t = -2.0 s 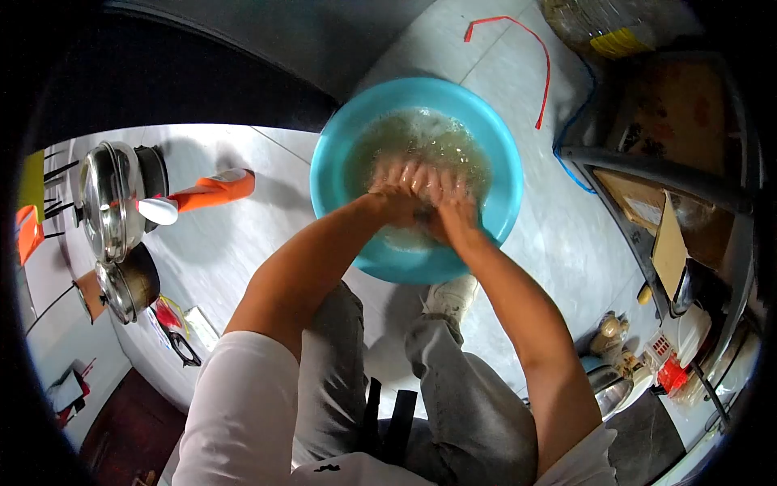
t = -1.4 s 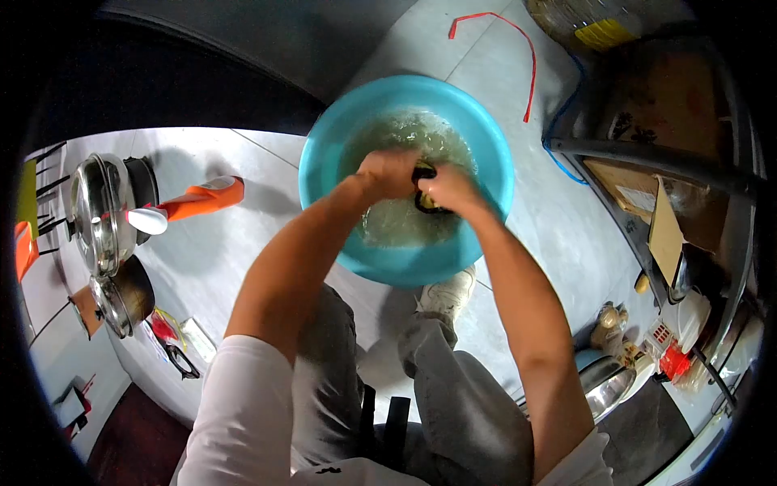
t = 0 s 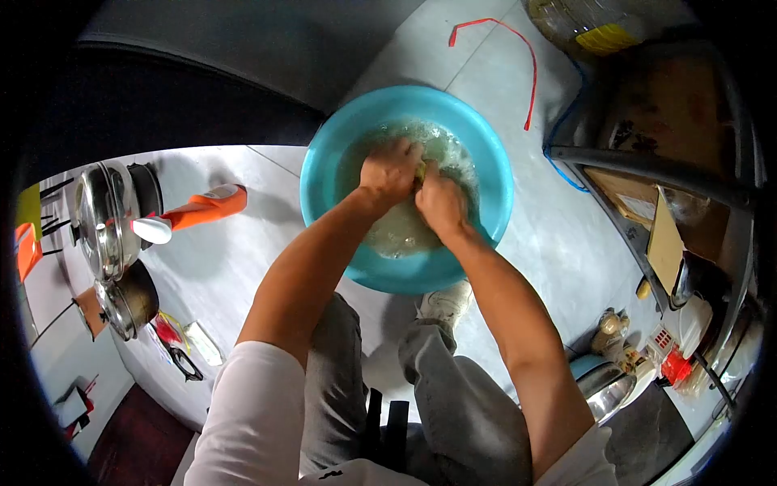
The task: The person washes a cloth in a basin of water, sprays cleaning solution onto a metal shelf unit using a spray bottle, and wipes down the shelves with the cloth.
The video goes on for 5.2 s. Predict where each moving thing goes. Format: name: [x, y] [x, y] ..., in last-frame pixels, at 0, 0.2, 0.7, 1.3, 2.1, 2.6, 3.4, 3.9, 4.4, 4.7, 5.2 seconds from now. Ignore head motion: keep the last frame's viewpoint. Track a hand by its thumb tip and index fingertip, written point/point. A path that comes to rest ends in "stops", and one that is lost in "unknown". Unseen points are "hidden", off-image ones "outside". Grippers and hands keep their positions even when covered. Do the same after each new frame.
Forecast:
yellow and dark grey cloth: [420, 173] [424, 188] [439, 171] [429, 177] [416, 186] [418, 189] [422, 194] [442, 182] [447, 187] [432, 195] [430, 181]
left hand: [415, 169]/[414, 153] [415, 171]/[409, 159] [420, 211]/[419, 162] [405, 218]/[408, 186] [405, 201]/[401, 154] [408, 211]/[412, 172] [406, 194]/[415, 182] [437, 225]/[436, 170] [445, 214]/[455, 146] [436, 230]/[447, 193] [445, 212]/[447, 187]
right hand: [420, 185]/[429, 172] [425, 176]/[422, 180] [434, 195]/[437, 164] [419, 196]/[427, 180] [422, 200]/[444, 154] [416, 190]/[421, 162] [422, 217]/[433, 186] [449, 200]/[452, 170] [460, 212]/[453, 171] [456, 183]/[447, 175] [460, 186]/[446, 179]

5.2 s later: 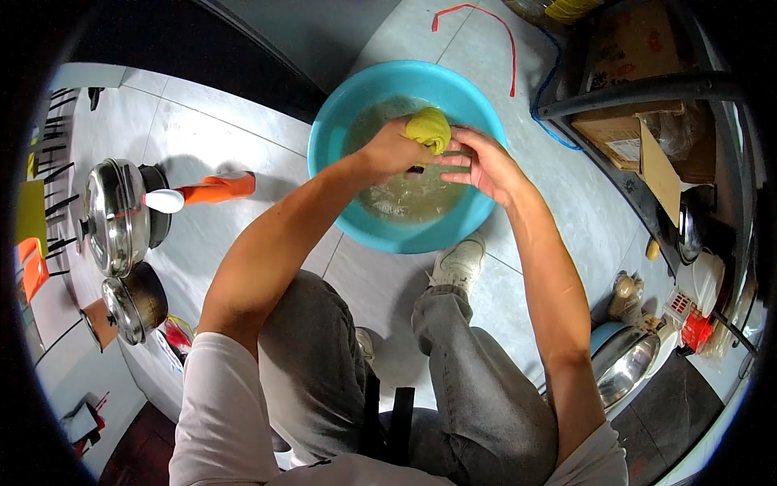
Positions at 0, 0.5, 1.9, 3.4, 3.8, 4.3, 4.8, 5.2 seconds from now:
yellow and dark grey cloth: [427, 131] [442, 196] [383, 200] [404, 150] [429, 125] [409, 100] [413, 68] hidden
left hand: [444, 156]/[443, 137] [442, 180]/[456, 167] [406, 208]/[407, 193] [406, 159]/[406, 139] [418, 149]/[432, 90] [403, 114]/[418, 107] [449, 96]/[406, 37] unknown
right hand: [454, 128]/[441, 131] [441, 189]/[409, 183] [407, 183]/[407, 168] [419, 157]/[414, 136] [436, 140]/[441, 108] [407, 148]/[432, 97] [443, 189]/[459, 130] unknown

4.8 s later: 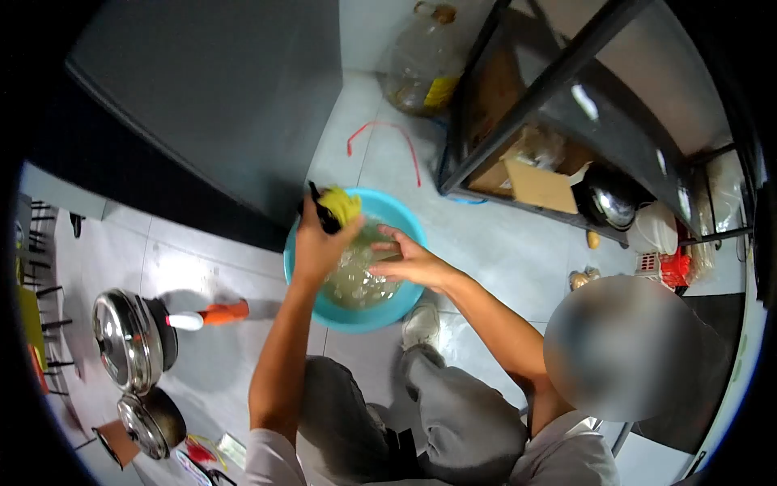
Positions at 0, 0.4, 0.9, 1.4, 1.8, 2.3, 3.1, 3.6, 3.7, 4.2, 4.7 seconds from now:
yellow and dark grey cloth: [335, 208] [500, 275] hidden hidden hidden hidden hidden hidden hidden hidden hidden
left hand: [358, 218]/[326, 189] [491, 311]/[402, 179] unknown
right hand: [374, 272]/[377, 233] [575, 264]/[548, 241] unknown

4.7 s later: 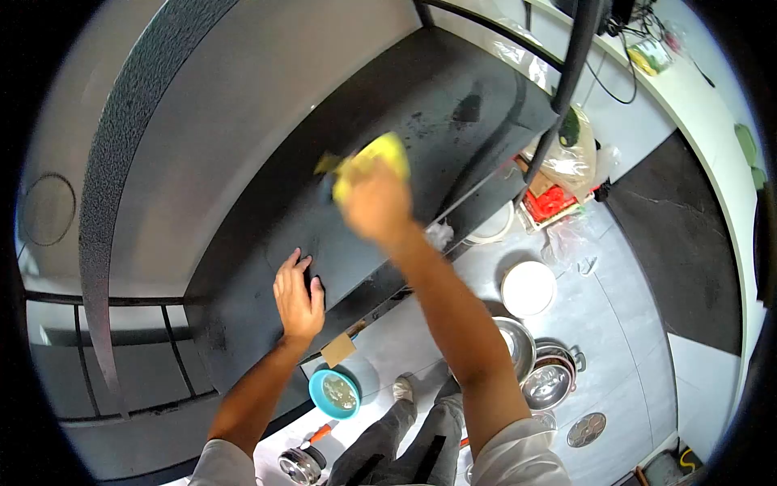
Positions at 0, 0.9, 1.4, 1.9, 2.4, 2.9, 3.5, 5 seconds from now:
yellow and dark grey cloth: [368, 166] [371, 210] [342, 112] [438, 45] [309, 180] [429, 147] [315, 268] [323, 315]
left hand: [315, 279]/[307, 259] [315, 282]/[309, 262] [314, 282]/[309, 260] [318, 278]/[308, 260] [314, 281]/[308, 260] [315, 278]/[308, 260] [344, 404]/[338, 401] [286, 374]/[280, 376]
right hand: [354, 188]/[357, 169] [381, 236]/[362, 212] [326, 121]/[337, 104] [434, 53]/[443, 38] [324, 196]/[315, 190] [418, 161]/[424, 141] [318, 277]/[323, 266] [329, 324]/[325, 311]

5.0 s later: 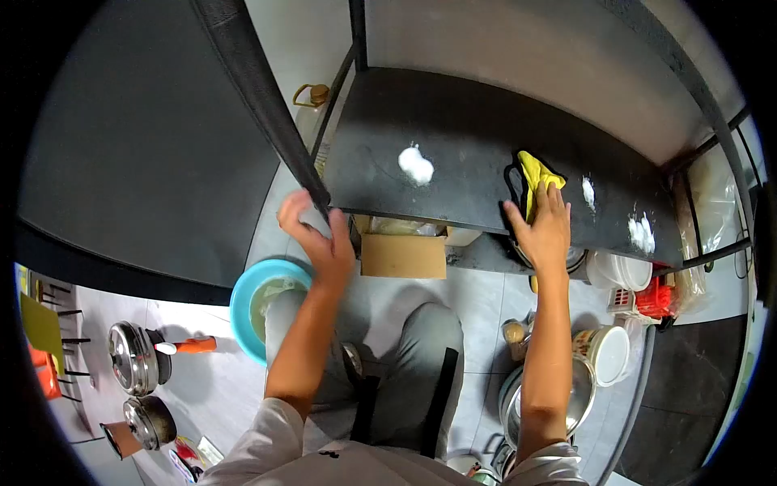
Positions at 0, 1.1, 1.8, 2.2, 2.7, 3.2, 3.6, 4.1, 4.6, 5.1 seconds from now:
yellow and dark grey cloth: [534, 182] [545, 157] [511, 174] [341, 193] [510, 207] [404, 155] [362, 108] [522, 109] [337, 131] [439, 64]
left hand: [333, 205]/[313, 195] [319, 186]/[315, 180] [319, 186]/[315, 181] [299, 188]/[300, 175] [295, 187]/[309, 170] [310, 181]/[315, 173] [330, 177]/[319, 178] [335, 187]/[318, 180] [335, 190]/[319, 179] [336, 196]/[319, 182]
right hand: [523, 203]/[543, 181] [533, 164]/[552, 159] [506, 170]/[523, 163] [347, 199]/[344, 187] [519, 229]/[523, 217] [428, 137]/[430, 129] [357, 126]/[366, 129] [514, 126]/[517, 115] [349, 142]/[336, 128] [437, 81]/[448, 72]

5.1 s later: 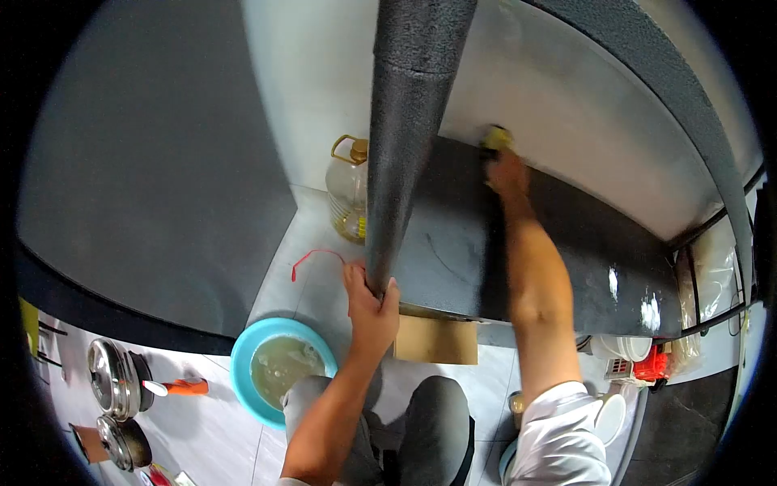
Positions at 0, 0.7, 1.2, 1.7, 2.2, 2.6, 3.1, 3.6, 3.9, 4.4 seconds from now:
yellow and dark grey cloth: [495, 143] [462, 177] [401, 127] [408, 149] [405, 200] [453, 208] [465, 219] stops
left hand: [390, 285]/[373, 267] [388, 283]/[375, 270] [391, 285]/[377, 276] [393, 281]/[373, 266] [391, 282]/[373, 264] [390, 280]/[377, 268] [390, 281]/[375, 266] [392, 282]/[375, 265] [395, 281]/[376, 261] [396, 277]/[371, 245]
right hand: [491, 162]/[500, 152] [466, 180]/[462, 156] [424, 133]/[403, 114] [424, 172]/[401, 153] [424, 204]/[393, 182] [458, 205]/[457, 177] [378, 183]/[375, 202] [379, 181]/[376, 203] [376, 179]/[376, 202] [387, 189]/[379, 218]

